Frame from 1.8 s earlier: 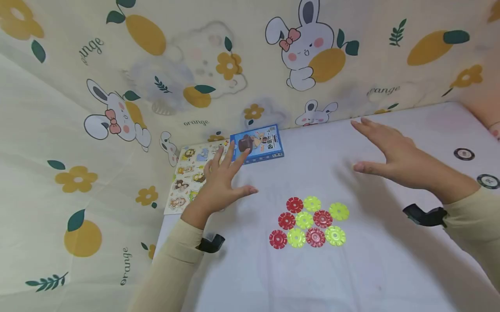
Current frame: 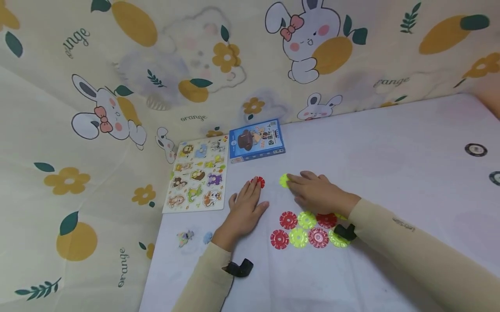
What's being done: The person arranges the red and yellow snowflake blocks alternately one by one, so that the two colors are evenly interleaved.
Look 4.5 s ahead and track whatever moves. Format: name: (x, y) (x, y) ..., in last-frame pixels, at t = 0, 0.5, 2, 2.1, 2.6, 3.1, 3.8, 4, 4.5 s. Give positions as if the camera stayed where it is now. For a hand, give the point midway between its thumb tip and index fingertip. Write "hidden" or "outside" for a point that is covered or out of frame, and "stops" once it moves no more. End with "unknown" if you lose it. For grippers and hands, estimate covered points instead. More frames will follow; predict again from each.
yellow snowflake block: (286, 180) (272, 178) stops
red snowflake block: (327, 219) (327, 219) (327, 219) (327, 219) (325, 210) (296, 176) (284, 174) stops
right hand: (294, 191) (278, 191) (329, 214) (328, 217) (325, 204) (303, 173) (289, 192) (289, 192) (295, 181)

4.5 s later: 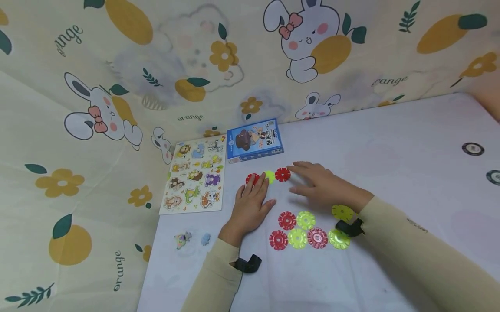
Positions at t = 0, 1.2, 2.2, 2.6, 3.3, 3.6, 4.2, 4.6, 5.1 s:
yellow snowflake block: (342, 211) (326, 187) (297, 172) stops
red snowflake block: (317, 238) (317, 238) (317, 238) (317, 238) (317, 238) (318, 239) (331, 183) (323, 169) (315, 172)
right hand: (293, 181) (328, 182) (303, 190) (301, 188) (324, 218) (323, 239) (337, 179) (326, 173) (317, 188)

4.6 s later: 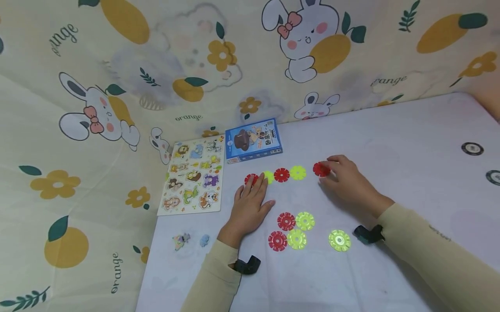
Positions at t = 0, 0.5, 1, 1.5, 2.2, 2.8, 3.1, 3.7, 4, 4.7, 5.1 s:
yellow snowflake block: (339, 240) (339, 240) (339, 240) (339, 240) (341, 234) (336, 171) (335, 171) stops
right hand: (325, 173) (316, 189) (317, 185) (345, 203) (343, 224) (344, 168) (339, 186) (332, 188) (331, 187) (331, 188) (319, 185)

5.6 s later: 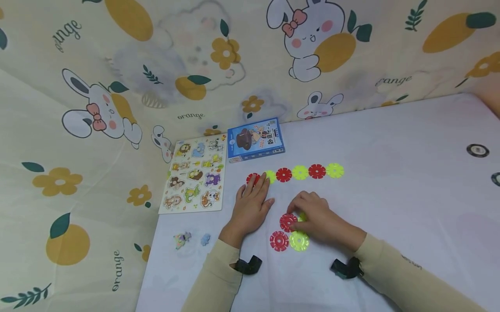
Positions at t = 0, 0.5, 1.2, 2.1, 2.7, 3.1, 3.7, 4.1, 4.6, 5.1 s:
red snowflake block: (288, 222) (330, 190) (354, 170) stops
yellow snowflake block: (302, 218) (302, 218) (302, 218) (302, 218) (302, 218) (308, 221) (351, 186) (379, 172) (374, 169) (374, 170)
right hand: (293, 221) (334, 182) (355, 178) (350, 187) (332, 194) (310, 222) (355, 180) (388, 166) (372, 182) (370, 186)

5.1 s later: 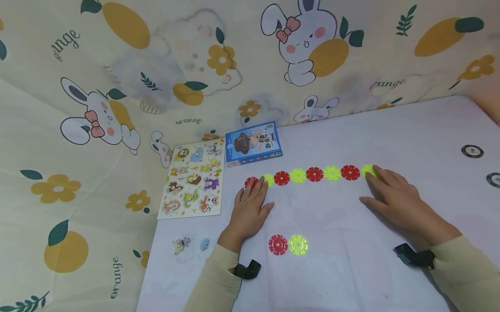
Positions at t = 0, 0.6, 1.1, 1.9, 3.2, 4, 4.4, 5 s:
red snowflake block: (278, 244) (278, 244) (278, 244) (294, 235) (391, 171) stops
right hand: (367, 188) (358, 185) (290, 236) (291, 231) (389, 178) (384, 180) (370, 181) (306, 238)

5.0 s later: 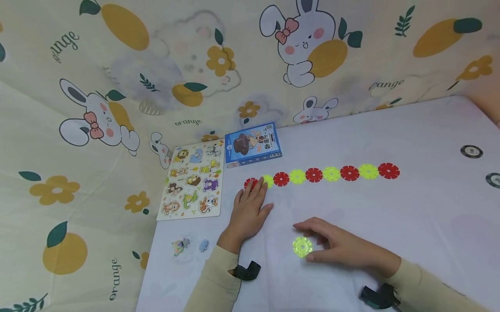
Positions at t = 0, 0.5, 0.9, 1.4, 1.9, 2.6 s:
yellow snowflake block: (302, 247) (309, 247) (362, 190) (416, 173) (408, 169) (407, 170)
right hand: (305, 239) (311, 242) (369, 186) (431, 170) (404, 180) (402, 181)

